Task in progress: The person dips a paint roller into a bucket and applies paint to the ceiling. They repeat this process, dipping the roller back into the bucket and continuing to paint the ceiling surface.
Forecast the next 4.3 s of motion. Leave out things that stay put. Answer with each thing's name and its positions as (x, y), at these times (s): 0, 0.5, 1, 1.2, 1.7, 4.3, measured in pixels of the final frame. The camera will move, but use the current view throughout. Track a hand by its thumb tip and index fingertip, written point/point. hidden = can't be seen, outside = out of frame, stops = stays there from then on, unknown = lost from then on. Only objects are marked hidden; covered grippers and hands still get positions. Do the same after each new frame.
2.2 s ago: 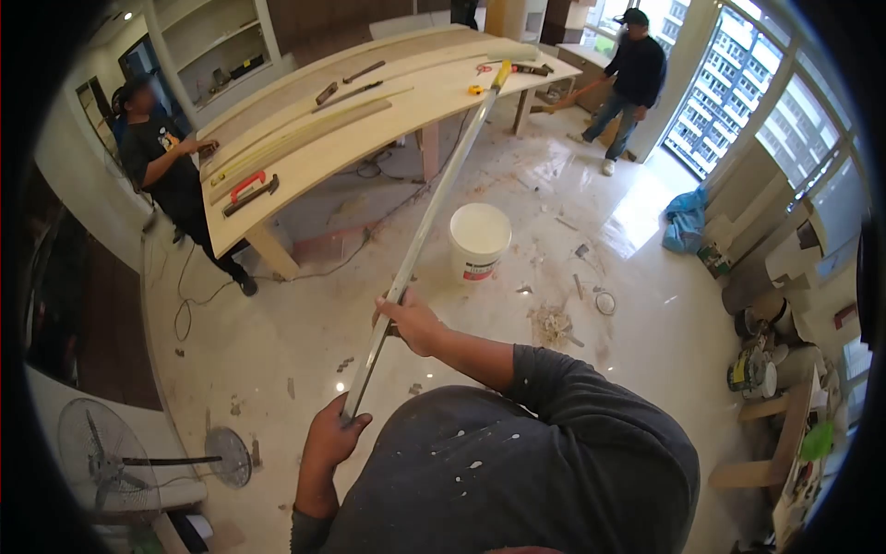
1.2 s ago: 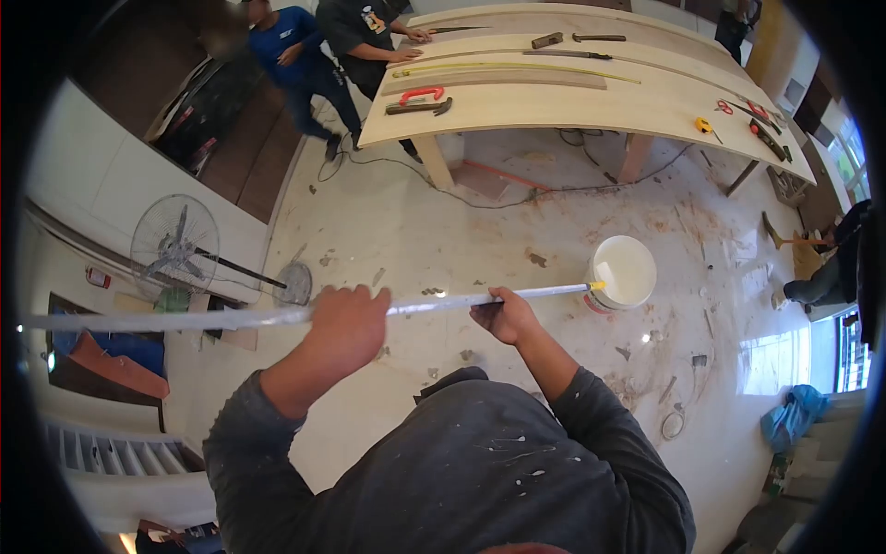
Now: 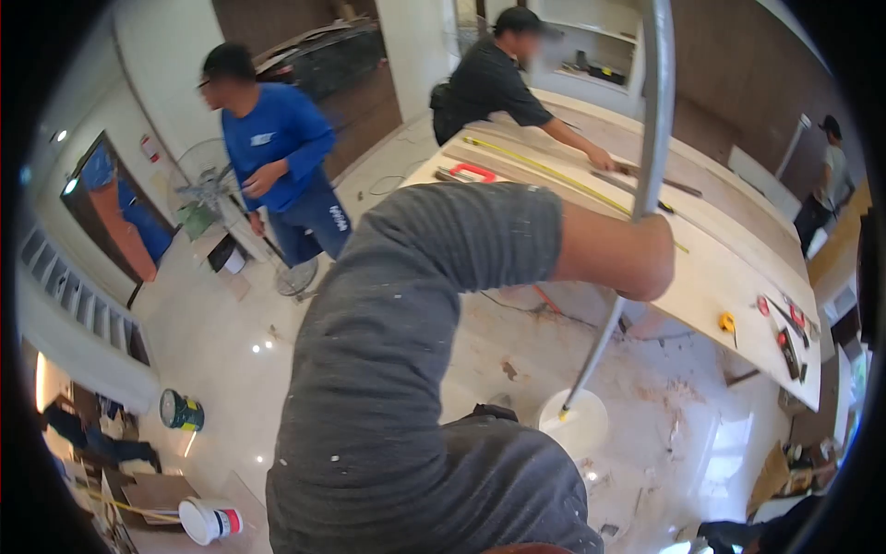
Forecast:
paint roller on long metal pole: (613, 316) (687, 343) (737, 322) (742, 323) (742, 358) hidden
left hand: (617, 278)/(624, 276) (675, 269)/(676, 266) (736, 254)/(740, 254) (749, 259)/(750, 260) (763, 260)/(768, 265) unknown
right hand: (581, 498)/(575, 501) (582, 505)/(572, 513) (583, 511)/(569, 515) (588, 488)/(574, 494) (603, 487)/(586, 491) unknown

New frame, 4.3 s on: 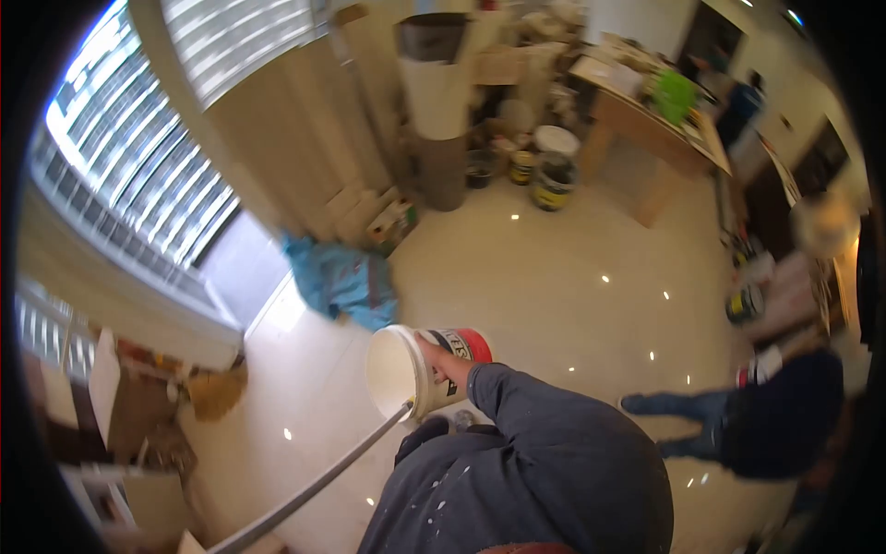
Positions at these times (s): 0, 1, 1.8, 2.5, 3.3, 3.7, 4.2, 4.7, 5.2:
paint roller on long metal pole: (318, 485) (234, 436) (321, 548) (527, 499) outside outside (317, 545) (254, 499) (266, 501)
white paint bucket: (422, 368) (315, 376) (315, 386) stops
left hand: outside (230, 488)/(217, 512) (336, 466)/(332, 479) outside unknown
right hand: (408, 332)/(405, 352) (301, 338)/(325, 345) (355, 417)/(352, 416) (388, 423)/(388, 421) (362, 444)/(356, 445) (363, 470)/(362, 468) (326, 477)/(331, 477) (289, 460)/(294, 464) (301, 474)/(305, 476)

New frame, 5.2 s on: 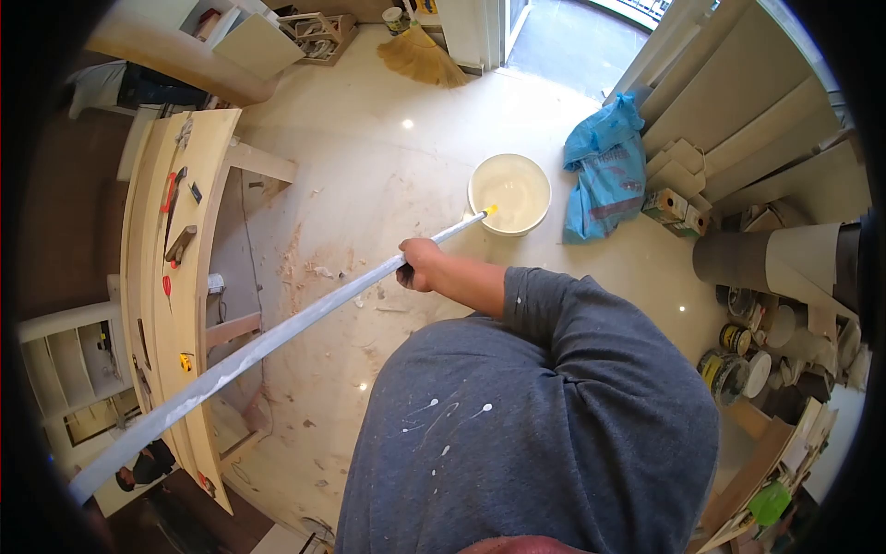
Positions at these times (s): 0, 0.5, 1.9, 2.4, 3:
paint roller on long metal pole: (360, 284) (360, 287) (278, 269) (284, 169) (301, 173)
right hand: (401, 244)/(402, 252) (405, 244)/(406, 251) (390, 199)/(388, 205) (406, 149)/(406, 153) (357, 164)/(355, 170)

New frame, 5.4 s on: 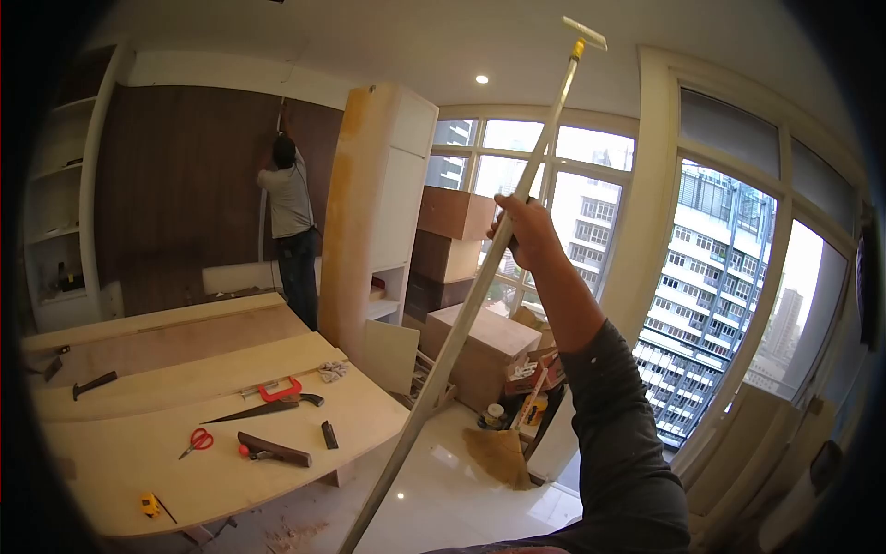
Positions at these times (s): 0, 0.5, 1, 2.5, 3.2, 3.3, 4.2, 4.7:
paint roller on long metal pole: hidden (362, 305) (355, 301) (398, 301) (325, 298) (322, 309) (317, 309) (315, 308)

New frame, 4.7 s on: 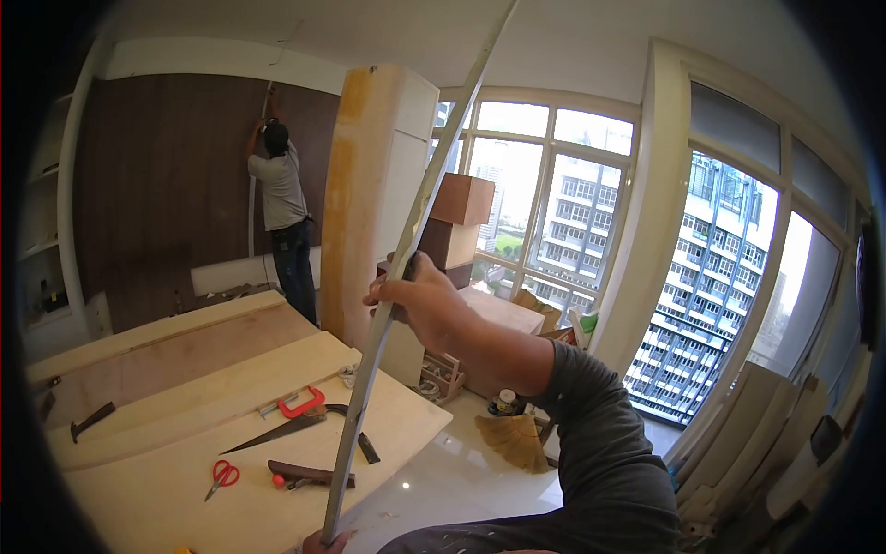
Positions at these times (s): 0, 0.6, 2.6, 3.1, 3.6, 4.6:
paint roller on long metal pole: (381, 325) (461, 268) hidden hidden (365, 357) (523, 255)
left hand: (343, 537)/(336, 545) (407, 466)/(395, 471) unknown
right hand: (377, 288)/(388, 270) (471, 212)/(468, 216) unknown

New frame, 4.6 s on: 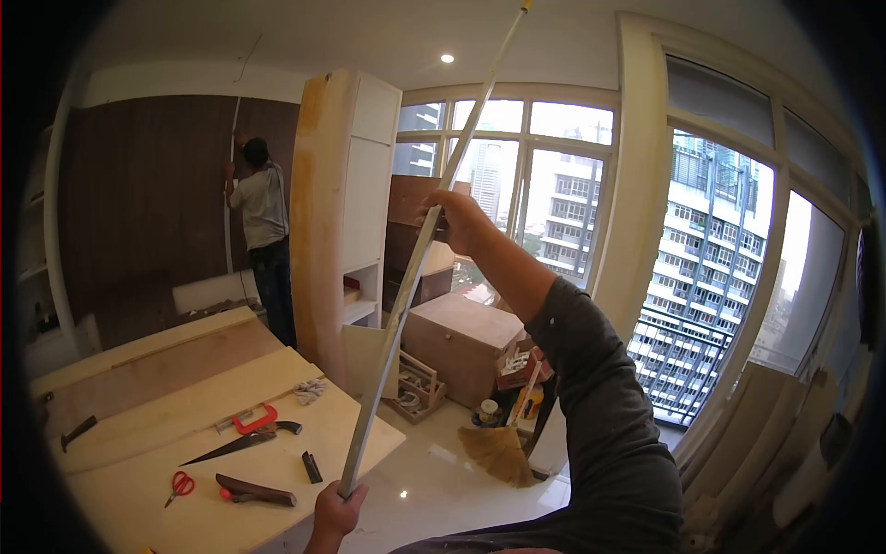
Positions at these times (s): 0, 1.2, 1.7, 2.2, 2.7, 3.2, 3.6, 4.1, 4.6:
paint roller on long metal pole: (415, 263) (282, 398) (210, 479) (236, 507) (318, 411) (441, 314) (482, 282) (458, 311) (339, 435)
left hand: (365, 489)/(350, 498) outside outside outside outside outside (423, 513)/(409, 520) (405, 543)/(391, 543) outside
right hand: (427, 199)/(425, 204) (220, 391)/(252, 343) unknown

